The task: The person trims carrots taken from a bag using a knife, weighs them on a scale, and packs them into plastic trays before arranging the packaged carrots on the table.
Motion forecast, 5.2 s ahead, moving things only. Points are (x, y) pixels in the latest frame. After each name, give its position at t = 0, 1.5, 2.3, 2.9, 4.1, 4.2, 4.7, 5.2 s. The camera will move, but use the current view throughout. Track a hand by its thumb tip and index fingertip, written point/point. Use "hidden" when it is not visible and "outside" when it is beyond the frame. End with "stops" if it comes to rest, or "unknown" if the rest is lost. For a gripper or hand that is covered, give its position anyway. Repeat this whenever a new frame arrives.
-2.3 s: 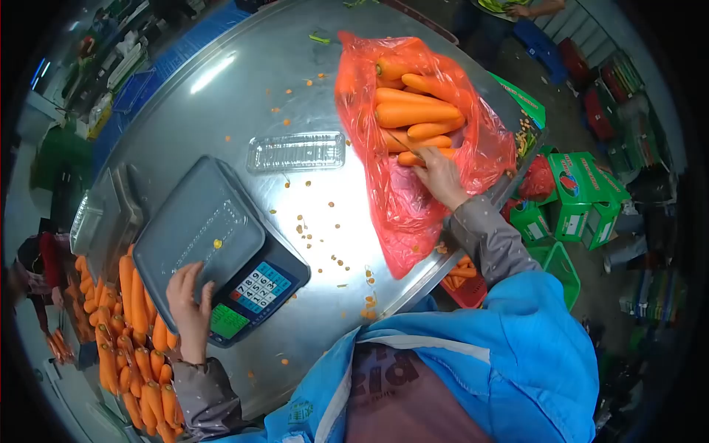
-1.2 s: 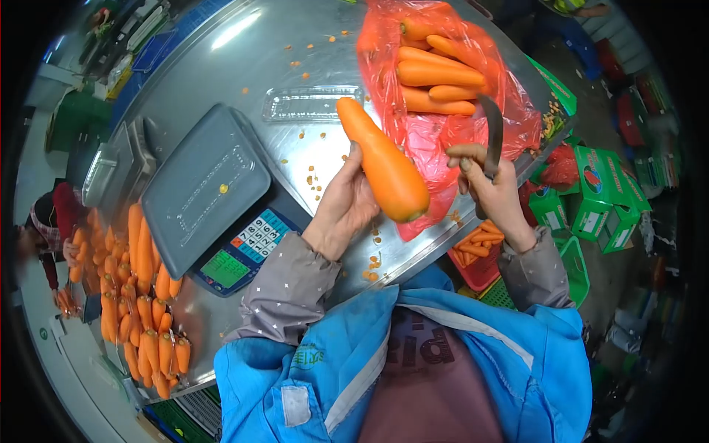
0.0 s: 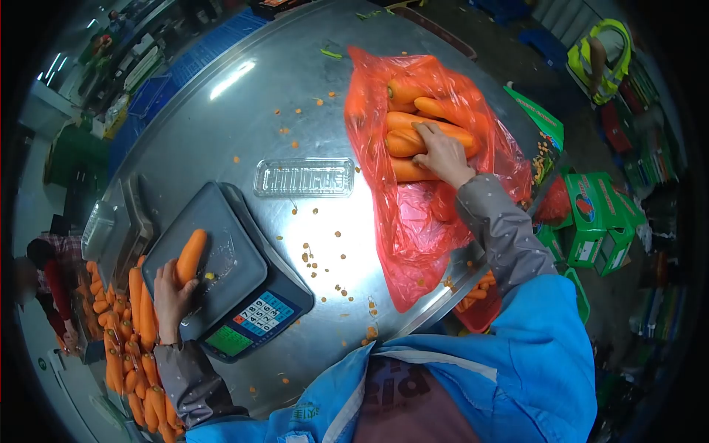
curved knife: hidden (420, 213) (299, 270) (301, 266) (232, 237) (219, 236) (184, 229) (184, 255)
thick tapered carrot: (191, 257) (170, 302) (176, 290) (181, 283) (179, 279) (175, 278) (160, 284) (179, 291)
long carrot: (434, 140) (330, 318) (233, 272) (241, 268) (208, 283) (202, 282) (177, 276) (190, 294)
left hand: (191, 280)/(173, 259) (351, 339)/(329, 293) (197, 283)/(196, 279) (212, 288)/(207, 285) (178, 304)/(157, 283) (173, 300)/(152, 278) (165, 308)/(143, 291) (173, 314)/(158, 297)
right hand: (419, 157)/(419, 128) (412, 231)/(403, 222) (280, 291)/(291, 267) (286, 287)/(296, 265) (245, 281)/(232, 244) (236, 273)/(217, 240) (205, 264)/(180, 236) (209, 274)/(178, 257)

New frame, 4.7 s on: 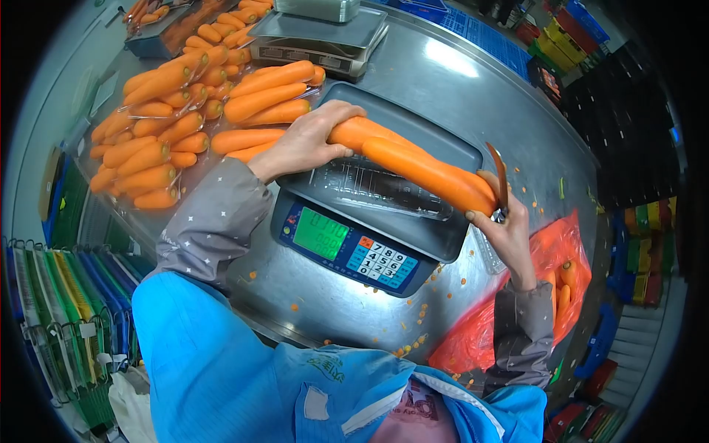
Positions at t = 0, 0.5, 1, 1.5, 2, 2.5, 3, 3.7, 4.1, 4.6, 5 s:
curved knife: (501, 186) (452, 176) (456, 185) (459, 194) (441, 195) (474, 226) (485, 238) (504, 242) (493, 317) (540, 346) (568, 362)
thick tapered carrot: (380, 136) (365, 157) (373, 149) (348, 138) (207, 183) (227, 183) (233, 187) stops
long carrot: (430, 175) (395, 187) (387, 184) (365, 184) (218, 209) (239, 203) (262, 220) stops
thick carrot: hidden hidden hidden hidden hidden (538, 324) (538, 324) (538, 324) (538, 324) (549, 318) (540, 351)
clear plastic tray: (380, 188) (380, 188) (383, 180) (343, 177) (214, 196) (228, 194) (233, 196) hidden hidden hidden hidden
clear plastic tray: (491, 246) (491, 246) (491, 246) (491, 246) (491, 246) (491, 224) (497, 219) (521, 218) (450, 219) (440, 213) (426, 214)
left hand: (351, 152)/(362, 113) (335, 160)/(346, 130) (324, 158)/(307, 134) (303, 156)/(301, 139) (181, 202)/(193, 188) (203, 193)/(214, 189) (220, 213)/(219, 224) (313, 209)/(319, 192) (413, 230)/(428, 231) (423, 246)/(437, 223) (497, 343)/(522, 313)
right hand: (469, 215)/(482, 174) (441, 211)/(447, 168) (427, 209)/(451, 168) (433, 190)/(429, 185) (389, 217)/(396, 191) (485, 257)/(491, 257) (490, 256)/(489, 254) (508, 259)/(514, 259) (495, 316)/(505, 312) (541, 322)/(555, 316) (556, 362)/(557, 338)

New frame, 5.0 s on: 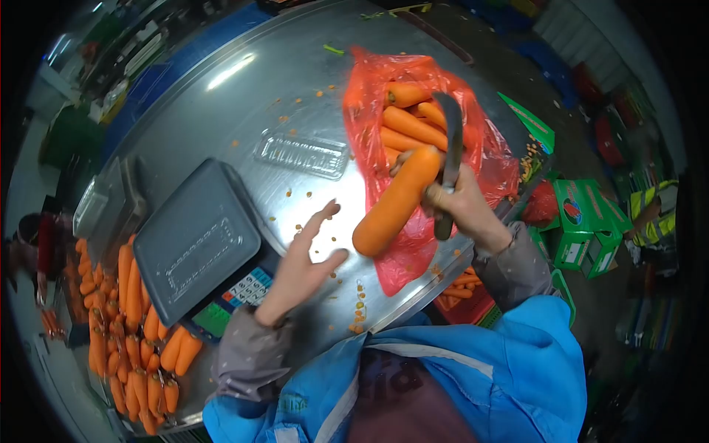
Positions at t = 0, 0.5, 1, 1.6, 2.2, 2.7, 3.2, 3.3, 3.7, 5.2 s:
curved knife: (451, 161) (383, 225) (398, 235) (394, 270) (431, 176) (446, 127) (434, 233) (448, 201) (377, 246) hidden
thick carrot: (397, 202) (361, 250) (371, 254) (347, 235) (158, 231) (183, 254) (175, 274) (175, 274) (175, 274) (170, 265)
long carrot: (416, 165) (416, 165) (416, 165) (416, 165) (393, 160) (424, 150) (371, 260) (348, 251) (361, 273) (179, 279)
left hand: (345, 254)/(334, 204) (362, 279)/(349, 236) (367, 280)/(359, 240) (306, 218)/(338, 210) (163, 261)/(142, 230) (181, 272)/(166, 242) (343, 243)/(374, 240) (354, 269)/(356, 241) (358, 311)/(345, 264) (155, 281)/(149, 270)
right hand: (418, 189)/(405, 162) (405, 222)/(394, 202) (421, 229)/(408, 206) (407, 246)/(397, 231) (406, 171)/(406, 151) (427, 155)/(433, 135) (397, 265)/(385, 237) (413, 235)/(405, 208) (397, 238)/(378, 223) (203, 265)/(179, 246)

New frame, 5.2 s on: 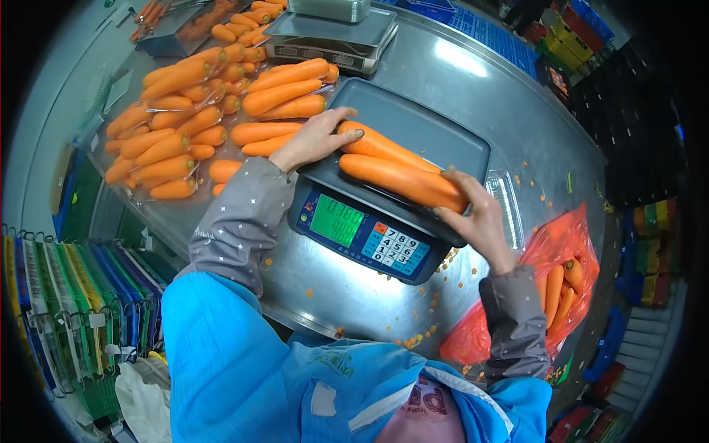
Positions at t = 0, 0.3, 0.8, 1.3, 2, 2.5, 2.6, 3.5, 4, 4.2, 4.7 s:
curved knife: hidden hidden (464, 186) (347, 160) (486, 223) (499, 229) (501, 230) (514, 235) (503, 316) (510, 325) (524, 346)
thick carrot: (384, 148) (389, 147) (361, 130) (239, 139) (252, 137) (255, 142) (255, 142) (255, 142) hidden hidden hidden
long carrot: (404, 182) (400, 179) (374, 171) (248, 166) (246, 155) (266, 156) (264, 158) (264, 158) hidden hidden hidden
clear plastic tray: (393, 177) (396, 173) (375, 157) (254, 155) (251, 152) (246, 155) (248, 153) hidden hidden hidden hidden
clear plastic tray: (505, 208) (505, 208) (505, 208) (505, 208) (504, 211) (504, 213) (505, 211) (525, 205) (427, 190) (391, 165) (413, 184)
left hand: (359, 137)/(354, 118) (346, 133)/(333, 115) (296, 132)/(304, 116) (215, 152)/(236, 144) (231, 146)/(238, 143) (224, 163)/(218, 178) (228, 162)/(221, 174) (322, 184)/(323, 171) (425, 213)/(439, 213) (381, 195)/(401, 177) (447, 253)/(461, 239)
right hand: (441, 210)/(448, 174) (438, 209)/(452, 171) (430, 183)/(440, 165) (315, 179)/(332, 149) (465, 210)/(463, 198) (498, 252)/(505, 254) (499, 250)/(503, 253) (518, 252)/(522, 253) (500, 316)/(512, 315) (539, 314)/(546, 311) (539, 324)/(546, 324)

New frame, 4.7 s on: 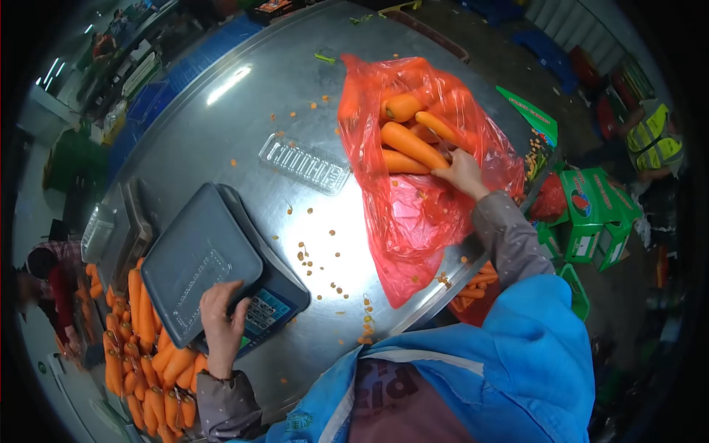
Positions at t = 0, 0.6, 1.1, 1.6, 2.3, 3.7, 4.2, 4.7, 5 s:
curved knife: (400, 251) (456, 230) (407, 264) (429, 148) (479, 174) (444, 193) (433, 249) (364, 288) (328, 285)
tapered carrot: (413, 146) (379, 259) (385, 273) (344, 268) (334, 274) (333, 310) (299, 309) (275, 319) (251, 326)
long slender carrot: (442, 130) (442, 130) (442, 130) (434, 154) (448, 171) (337, 286) (312, 283) (266, 301) (239, 307)
left hand: (245, 301)/(236, 285) (382, 276)/(387, 237) (391, 293)/(381, 253) (346, 260)/(346, 243) (346, 266)/(352, 236) (358, 323)/(345, 260) (273, 308)/(288, 240) (235, 316)/(249, 267) (215, 329)/(223, 276)
right hand: (443, 166)/(449, 156) (431, 257)/(419, 254) (430, 252)/(415, 236) (444, 163)/(441, 148) (467, 166)/(453, 162) (431, 207)/(423, 199) (394, 279)/(387, 255) (343, 314)/(334, 284) (310, 319)/(309, 286)

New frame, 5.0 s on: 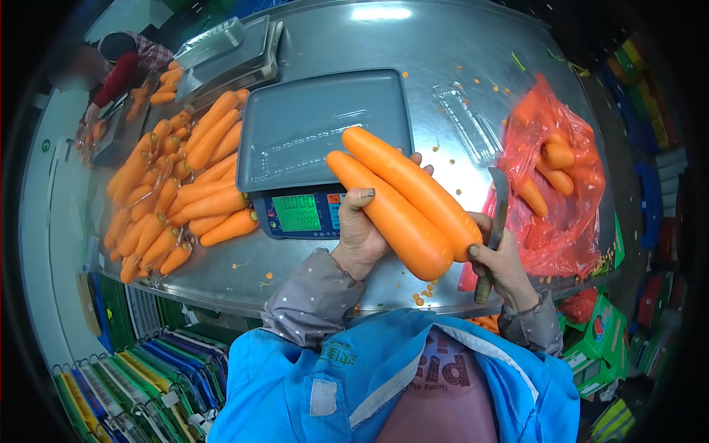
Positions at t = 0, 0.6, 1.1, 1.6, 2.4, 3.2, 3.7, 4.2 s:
curved knife: (494, 230) (555, 330) (554, 256) (542, 194) (568, 326) (557, 176) (555, 216) (543, 277)
tapered carrot: (393, 217) (458, 242) (468, 240) (470, 234) (498, 274) (477, 230) (476, 235) (499, 257)
long slender carrot: (414, 190) (568, 276) hidden hidden hidden hidden hidden hidden
stout carrot: (531, 195) (531, 195) (531, 195) (531, 193) (570, 283) hidden hidden hidden
tapered carrot: (556, 178) (556, 178) (556, 178) (556, 178) (556, 178) (551, 170) (545, 187) (516, 243)
left hand: (373, 192)/(400, 152) (468, 215)/(477, 189) (482, 216)/(482, 195) (483, 235)/(482, 201) (504, 298)/(522, 265) (492, 251)/(496, 219) (489, 256)/(495, 226) (514, 247)/(515, 214)
right hand: (469, 247)/(459, 220) (560, 322)/(550, 317) (571, 303)/(571, 298) (537, 215)/(546, 200) (568, 314)/(559, 310) (560, 190)/(566, 175) (552, 207)/(561, 201) (524, 282)/(520, 272)

